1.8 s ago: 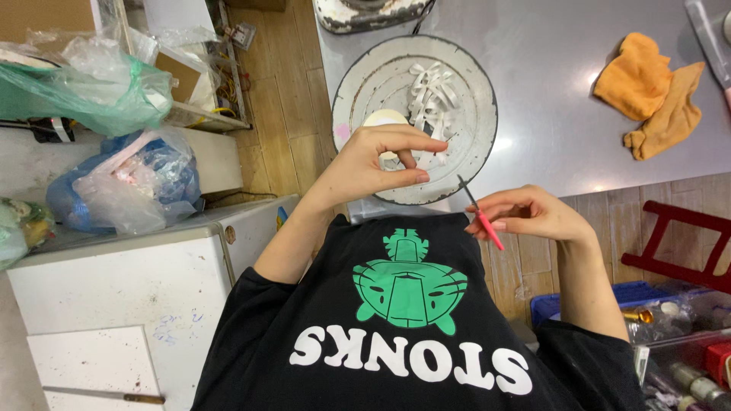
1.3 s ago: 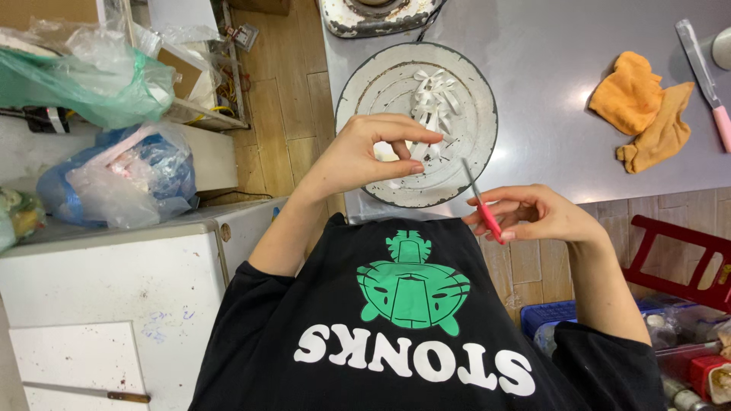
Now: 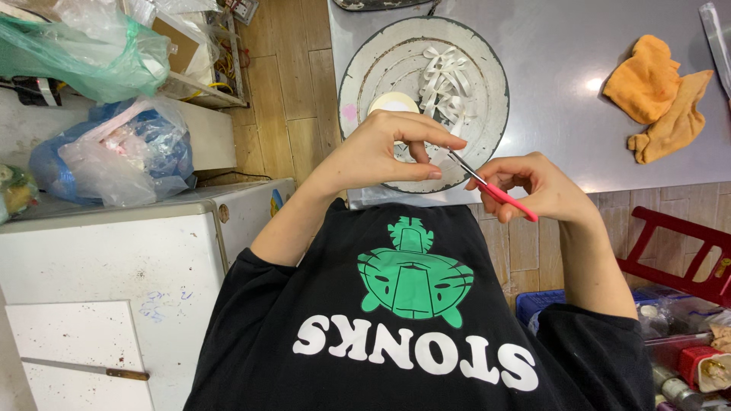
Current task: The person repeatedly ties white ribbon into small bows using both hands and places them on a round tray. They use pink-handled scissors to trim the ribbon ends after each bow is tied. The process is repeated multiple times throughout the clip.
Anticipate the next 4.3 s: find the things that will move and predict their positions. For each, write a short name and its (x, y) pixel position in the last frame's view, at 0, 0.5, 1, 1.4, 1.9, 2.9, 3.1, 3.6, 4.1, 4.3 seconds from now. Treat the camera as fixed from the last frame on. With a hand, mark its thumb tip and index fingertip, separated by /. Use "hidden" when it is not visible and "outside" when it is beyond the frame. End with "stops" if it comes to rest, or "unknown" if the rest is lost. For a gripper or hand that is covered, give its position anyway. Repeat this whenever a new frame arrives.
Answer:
pink-handled scissors: (493, 188) (488, 186) (492, 189) (488, 183) (500, 176) (494, 180) (486, 188) (478, 181) (557, 143) (530, 144)
white ribbon bow: (450, 123) (448, 120) (447, 119) (444, 104) (430, 110) (450, 104) (450, 110) (449, 102) stops
left hand: (436, 178)/(458, 147) (434, 174)/(457, 141) (435, 174)/(457, 138) (429, 149)/(441, 106) (407, 148)/(415, 108) (435, 169)/(454, 121) (439, 171)/(458, 123) (444, 170)/(469, 121) (418, 126)/(418, 98) (415, 141)/(413, 107)
right hand: (503, 223)/(473, 189) (497, 218)/(474, 189) (496, 228)/(472, 191) (468, 219)/(472, 178) (442, 211)/(439, 174) (472, 205)/(449, 171) (474, 208)/(451, 174) (469, 206)/(459, 178) (527, 154)/(546, 136) (518, 144)/(533, 140)

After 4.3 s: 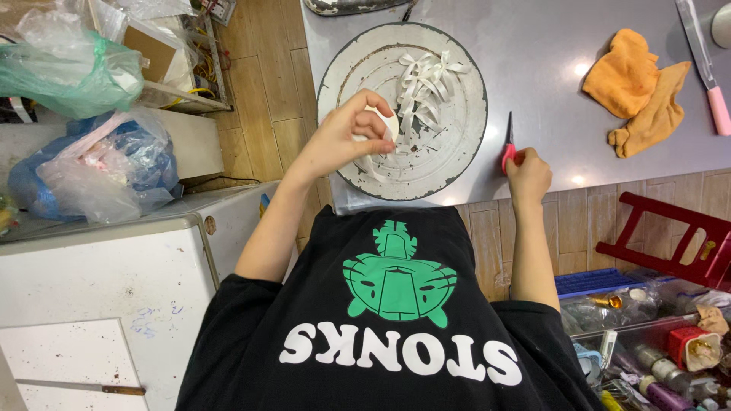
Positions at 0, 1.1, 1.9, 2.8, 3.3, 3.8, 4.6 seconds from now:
pink-handled scissors: (508, 148) (514, 169) stops
white ribbon bow: (383, 151) (447, 137) (469, 134) (467, 153) (470, 126) (456, 150) (448, 163)
left hand: (396, 148)/(392, 114) (408, 150)/(407, 99) (431, 144)/(441, 108) (418, 171)/(423, 163) (443, 149)/(452, 127) (445, 166)/(453, 152) (433, 167)/(429, 129)
right hand: (502, 142)/(516, 137) (493, 127)/(495, 126) (506, 136)/(492, 138) (549, 147)/(530, 143) (477, 138)/(487, 119) (453, 139)/(447, 142) (470, 152)/(455, 156)

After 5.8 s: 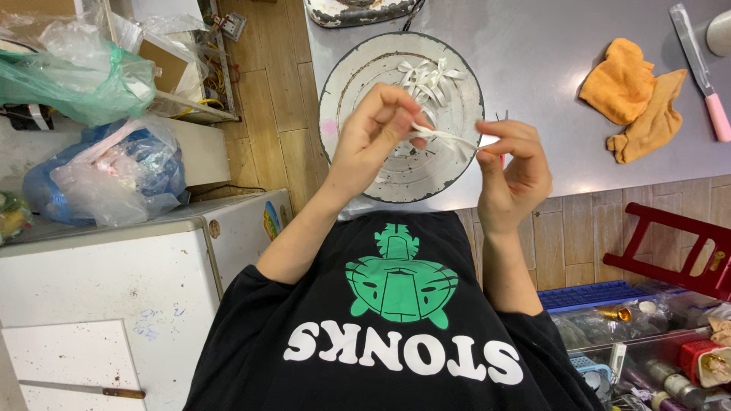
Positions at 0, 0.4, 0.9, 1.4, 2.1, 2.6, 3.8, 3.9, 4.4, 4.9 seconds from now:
white ribbon bow: (445, 137) (454, 151) (455, 143) (434, 150) (425, 150) (422, 134) (450, 142) (459, 146) (453, 163) (475, 140)
left hand: (406, 121)/(412, 113) (439, 173)/(433, 114) (433, 157)/(426, 104) (422, 156)/(417, 114) (414, 157)/(403, 116) (407, 127)/(390, 97) (416, 139)/(395, 112) (426, 157)/(411, 123) (430, 173)/(432, 136) (417, 167)/(401, 127)
right hand: (475, 148)/(490, 149) (500, 137)/(515, 139) (442, 155)/(445, 141) (430, 157)/(430, 144) (423, 158)/(426, 151) (415, 143)/(415, 131) (471, 144)/(477, 126) (483, 133)/(481, 126) (450, 130)/(421, 135) (509, 102)/(533, 87)

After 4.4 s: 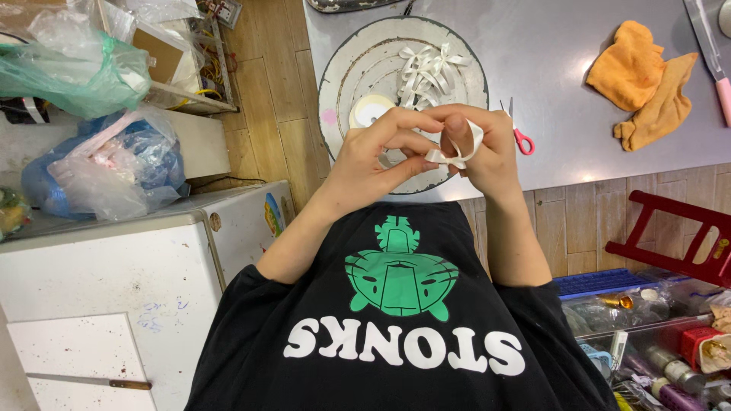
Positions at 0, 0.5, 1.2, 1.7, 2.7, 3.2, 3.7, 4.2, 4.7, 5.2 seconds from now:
white ribbon bow: (457, 153) (480, 129) (461, 128) (477, 136) (450, 140) (458, 143) (453, 140) (461, 136) (469, 139) (455, 134)
left hand: (433, 163)/(436, 125) (420, 157)/(404, 116) (437, 134)/(448, 114) (446, 176)/(438, 133) (439, 136)/(441, 128) (443, 139)/(435, 141) (436, 132)/(430, 130) (442, 132)/(422, 105) (446, 155)/(430, 119) (435, 132)/(442, 118)
right hand: (454, 119)/(424, 124) (515, 89)/(541, 73) (473, 107)/(503, 113) (505, 108)/(528, 117) (455, 125)/(490, 137) (469, 126)/(499, 136) (464, 129)/(492, 139) (481, 121)/(503, 144) (488, 119)/(514, 134) (469, 121)/(492, 126)

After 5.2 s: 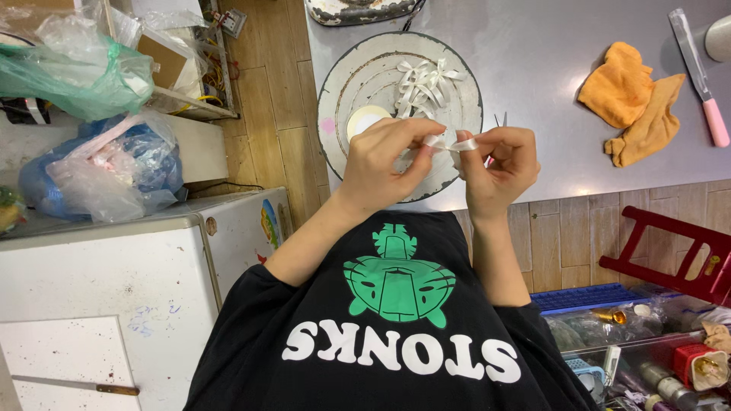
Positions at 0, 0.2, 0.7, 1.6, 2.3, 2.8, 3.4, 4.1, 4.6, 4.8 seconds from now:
pink-handled scissors: (501, 123) (501, 123) (501, 123) (501, 123) (501, 123) (501, 123) (501, 123) (511, 151) (508, 158) (472, 189)
white ribbon bow: (449, 145) (451, 142) (454, 148) (440, 143) (443, 138) (451, 143) (461, 128) (436, 111) (427, 89) (429, 87)
left hand: (429, 143)/(436, 129) (434, 132)/(433, 124) (434, 132)/(413, 136) (422, 123)/(406, 109) (441, 162)/(428, 116) (417, 143)/(420, 123) (441, 176)/(426, 146) (425, 158)/(432, 137) (416, 142)/(427, 102) (419, 145)/(430, 101)
right hand: (463, 133)/(485, 139) (465, 132)/(486, 140) (474, 135)/(502, 158) (453, 176)/(476, 146) (446, 149)/(454, 150) (459, 153)/(468, 149) (484, 132)/(482, 124) (487, 149)/(516, 135) (501, 167)/(502, 139) (462, 204)/(457, 162)

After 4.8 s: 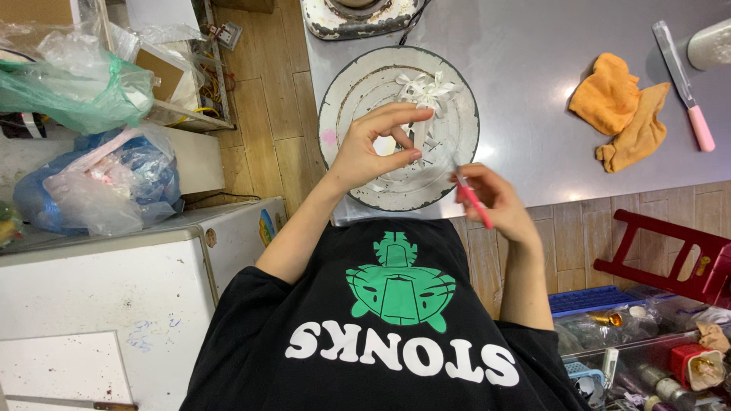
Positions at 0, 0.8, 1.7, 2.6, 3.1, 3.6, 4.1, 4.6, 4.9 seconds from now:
pink-handled scissors: (471, 196) (431, 182) (493, 155) (499, 164) stops
white ribbon strip: hidden hidden (372, 182) (435, 159) (492, 168) (461, 178) (462, 147) (454, 155) (445, 156)
left hand: (418, 154)/(428, 112) (412, 164)/(428, 120) (369, 138)/(386, 121) (412, 163)/(412, 140) (431, 164)/(432, 164) (422, 190)/(420, 189) (439, 160)/(448, 146) (443, 164)/(448, 154) (435, 172)/(452, 149)
right hand: (461, 211)/(455, 170) (431, 205)/(427, 178) (475, 159)/(512, 128) (465, 172)/(445, 173) (573, 183)/(540, 196) (541, 171)/(520, 176) (467, 158)/(471, 140) (457, 152)/(450, 154) (453, 165)/(444, 159)

